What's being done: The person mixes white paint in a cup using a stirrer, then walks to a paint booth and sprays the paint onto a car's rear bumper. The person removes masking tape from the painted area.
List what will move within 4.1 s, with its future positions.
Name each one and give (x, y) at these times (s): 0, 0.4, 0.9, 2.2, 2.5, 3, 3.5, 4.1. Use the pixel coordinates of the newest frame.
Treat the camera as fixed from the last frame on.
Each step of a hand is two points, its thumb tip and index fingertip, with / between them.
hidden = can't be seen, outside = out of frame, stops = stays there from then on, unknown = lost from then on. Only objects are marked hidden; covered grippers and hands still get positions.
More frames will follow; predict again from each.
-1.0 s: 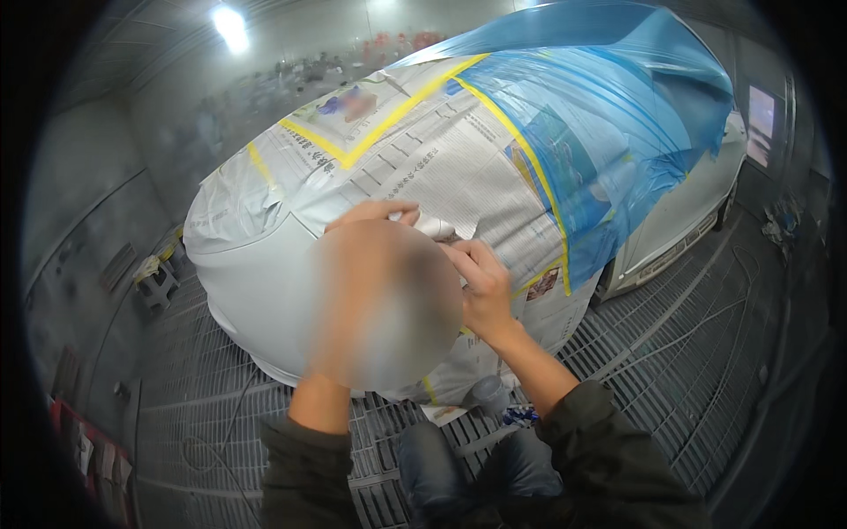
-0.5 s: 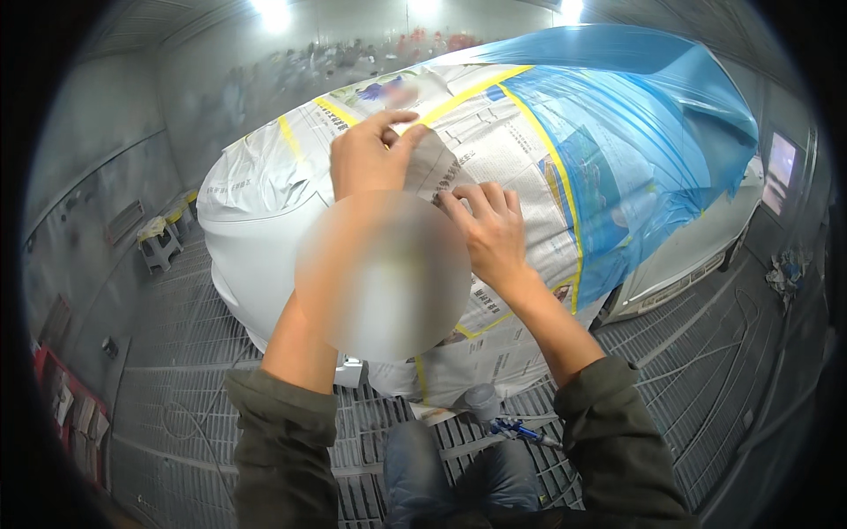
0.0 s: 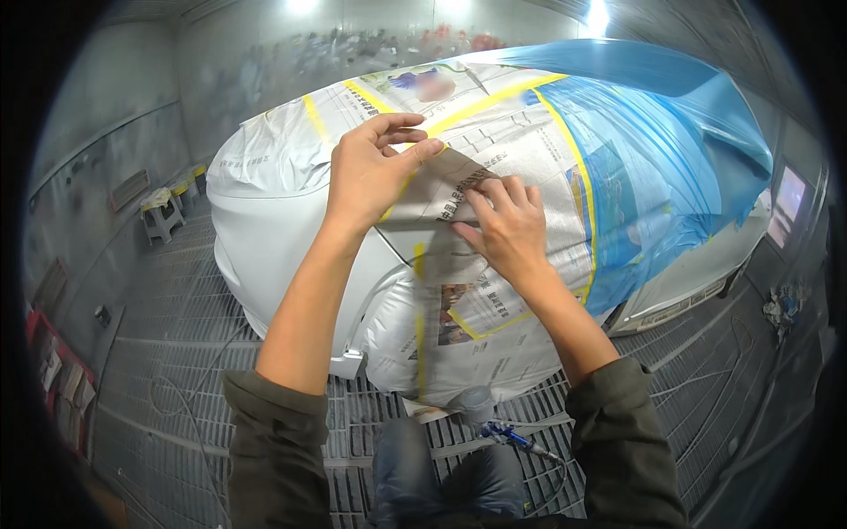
newspaper masking sheet with yellow tape: (463, 183) (459, 171) (444, 171) (443, 125) (452, 131) (442, 128) stops
left hand: (438, 145)/(420, 123) (427, 134)/(427, 114) (316, 126)/(328, 117) (449, 171)/(442, 135) (428, 156)/(417, 107) (420, 126)/(414, 127) (448, 153)/(432, 118) (402, 146)/(390, 133)
right hand: (463, 228)/(472, 197) (439, 219)/(438, 197) (432, 190)/(441, 191) (468, 100)/(480, 106) (470, 107)/(479, 109) (440, 124)/(444, 113) (451, 133)/(444, 116) (470, 132)/(470, 117)

